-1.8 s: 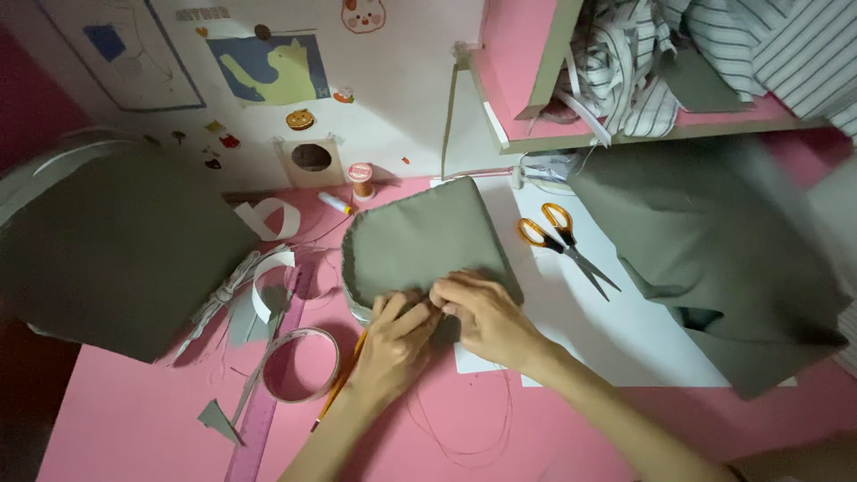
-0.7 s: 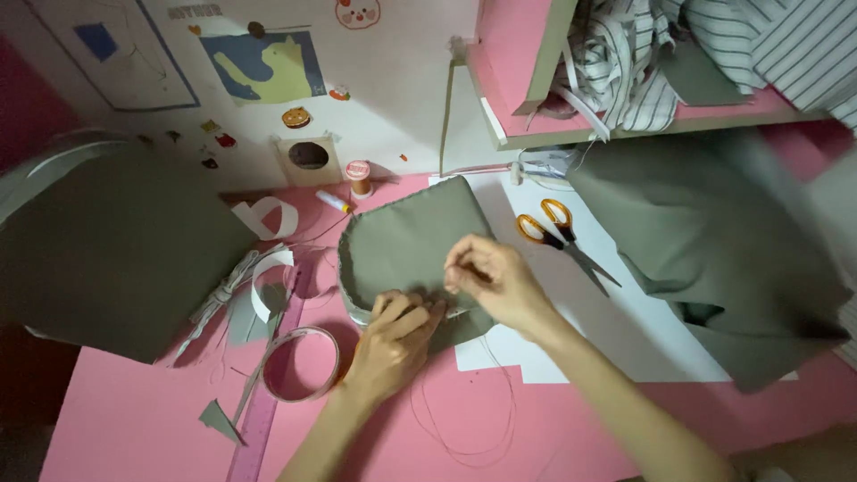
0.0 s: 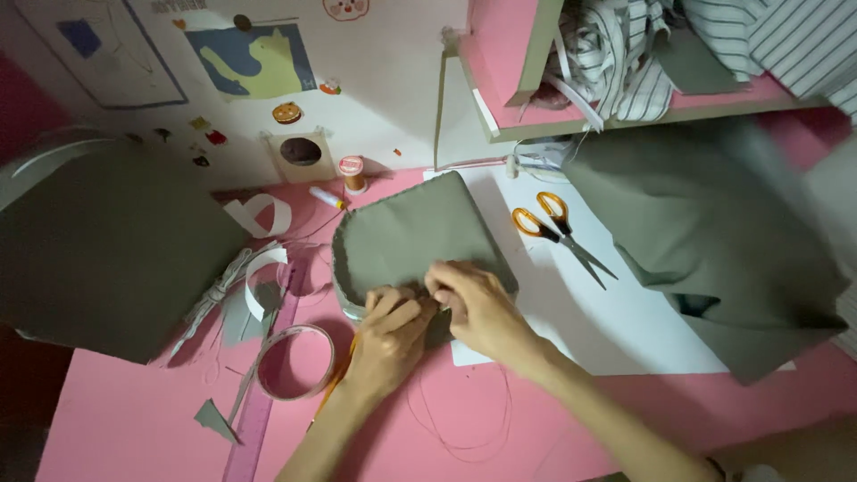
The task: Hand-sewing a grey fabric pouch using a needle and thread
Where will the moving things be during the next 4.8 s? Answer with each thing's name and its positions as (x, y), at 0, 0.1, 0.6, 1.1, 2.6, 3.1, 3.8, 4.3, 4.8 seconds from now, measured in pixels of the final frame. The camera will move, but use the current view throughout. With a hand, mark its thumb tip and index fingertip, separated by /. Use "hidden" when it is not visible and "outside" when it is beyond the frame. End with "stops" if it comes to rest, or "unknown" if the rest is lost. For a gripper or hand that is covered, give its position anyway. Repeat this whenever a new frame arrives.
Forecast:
grey fabric zipper pouch: (418, 248) (421, 248) (419, 248) (412, 252) (421, 261) (423, 265) (416, 258) (407, 254) (407, 255)
sewing needle with thread: (433, 295) (430, 293) (440, 295) (420, 301) hidden hidden (481, 287) (436, 291) (435, 291)
left hand: (422, 308)/(431, 317) (424, 309)/(432, 318) (422, 310)/(437, 311) (419, 298)/(427, 311) (432, 305)/(433, 309) (434, 306)/(432, 309) (420, 305)/(426, 302) stops

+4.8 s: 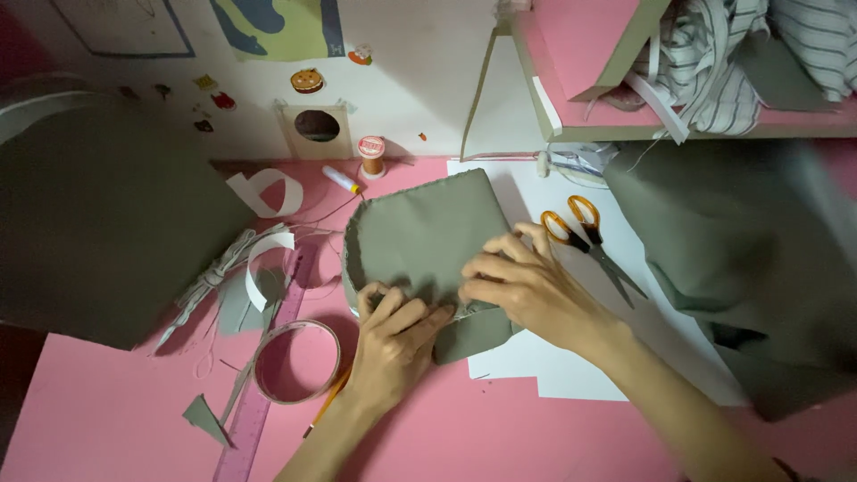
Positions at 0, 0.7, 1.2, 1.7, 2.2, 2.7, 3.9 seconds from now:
left hand: (436, 311)/(454, 308) (437, 308)/(457, 306) (444, 310)/(451, 306) (446, 315)/(446, 317) (455, 309)/(451, 298) (425, 310)/(450, 306) (432, 318)/(433, 322)
right hand: (502, 280)/(473, 300) (501, 289)/(468, 303) (486, 289)/(473, 308) (479, 277)/(467, 299) (472, 317)/(474, 272) (475, 310)/(462, 304) (456, 309)/(446, 307)

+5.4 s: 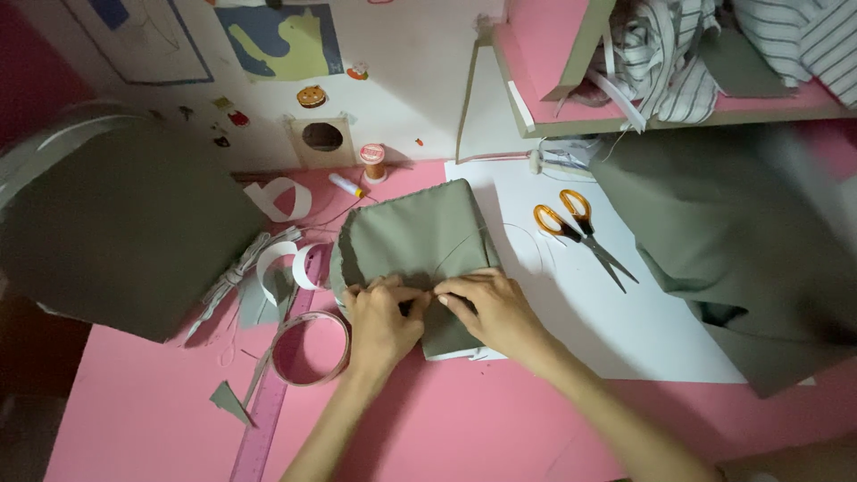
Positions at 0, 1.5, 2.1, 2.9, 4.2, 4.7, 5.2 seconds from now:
left hand: (422, 296)/(424, 302) (434, 301)/(429, 301) (435, 311)/(444, 306) (435, 302)/(430, 303) (433, 296)/(431, 299) (446, 323)/(436, 298) (432, 309)/(439, 300)
right hand: (446, 297)/(439, 296) (445, 294)/(444, 300) (448, 305)/(446, 300) (445, 297)/(441, 300) (442, 294)/(445, 293) (464, 276)/(461, 250) (445, 302)/(443, 313)

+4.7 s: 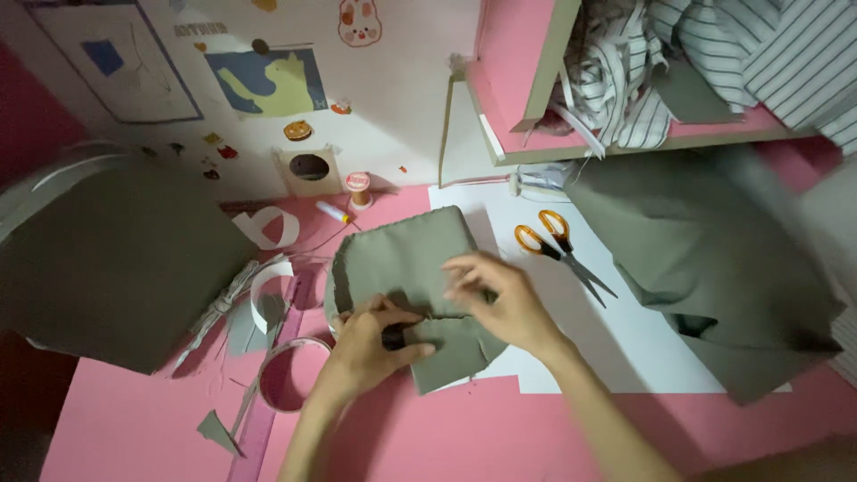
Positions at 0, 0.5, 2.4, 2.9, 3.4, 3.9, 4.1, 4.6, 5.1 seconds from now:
grey fabric zipper pouch: (407, 284) (414, 280) (427, 270) (428, 269) (429, 267) (422, 264) (424, 262) stops
left hand: (431, 345)/(421, 321) (417, 331)/(423, 323) (427, 306)/(428, 309) (427, 303)/(427, 308) (430, 317)/(435, 303) (425, 309)/(427, 304) (427, 307)/(428, 303) (429, 310)/(431, 303) (436, 311)/(437, 306)
right hand: (446, 298)/(442, 273) (427, 325)/(426, 336) unknown

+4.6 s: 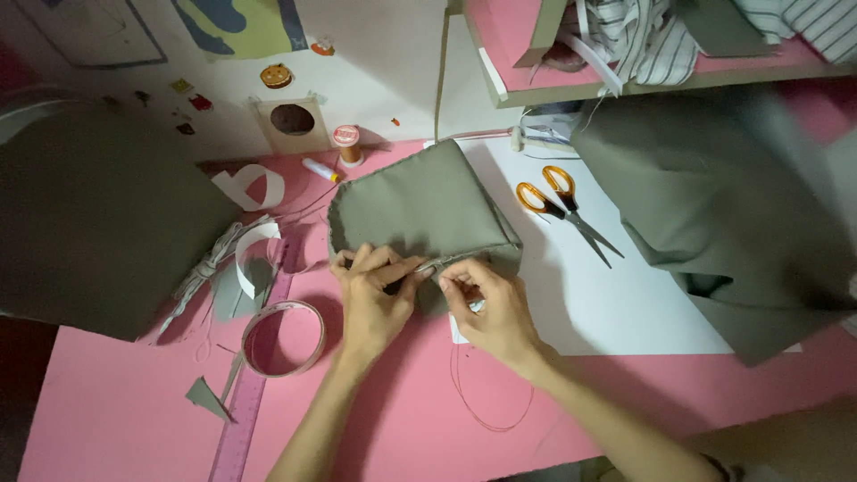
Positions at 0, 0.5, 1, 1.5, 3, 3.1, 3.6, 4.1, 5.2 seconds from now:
grey fabric zipper pouch: (419, 222) (426, 224) (426, 221) (420, 221) (418, 244) (431, 262) (432, 258) (420, 236) (431, 243)
sewing needle with thread: (438, 273) (441, 271) (445, 273) (444, 279) (440, 302) (443, 311) (440, 301) (430, 292) (429, 297)
left hand: (425, 274)/(427, 267) (433, 275)/(434, 270) (435, 272)/(435, 272) (419, 269)/(428, 271) (413, 344)/(428, 318) (406, 358)/(416, 356) (401, 348)/(399, 347) (409, 313)/(402, 328) (413, 308)/(401, 330)
right hand: (448, 280)/(445, 281) (452, 274)/(449, 275) (453, 281)/(453, 278) (448, 291)/(452, 302) (474, 294)/(446, 303) (473, 307)/(449, 313) (469, 291)/(446, 306) (456, 285)/(440, 296) (457, 301)/(440, 299)

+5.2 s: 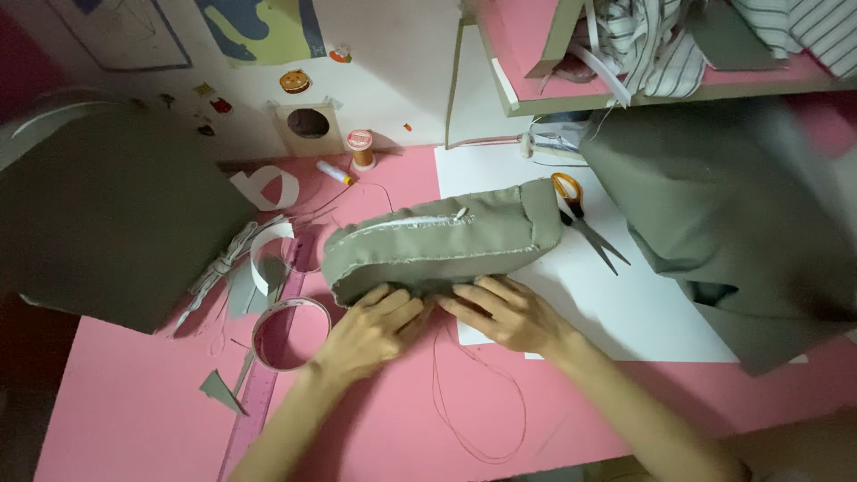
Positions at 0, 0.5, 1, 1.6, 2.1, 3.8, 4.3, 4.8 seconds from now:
left hand: (421, 310)/(408, 331) (423, 310)/(410, 331) (423, 313)/(411, 331) (403, 324)/(406, 333) (416, 313)/(411, 324) (429, 287)/(427, 276) (430, 284)/(426, 278) (446, 317)/(429, 260)
right hand: (464, 303)/(447, 302) (463, 307)/(452, 307) (464, 296)/(448, 302) (471, 302)/(453, 309) (440, 296)/(427, 288) (819, 31)/(832, 51) unknown

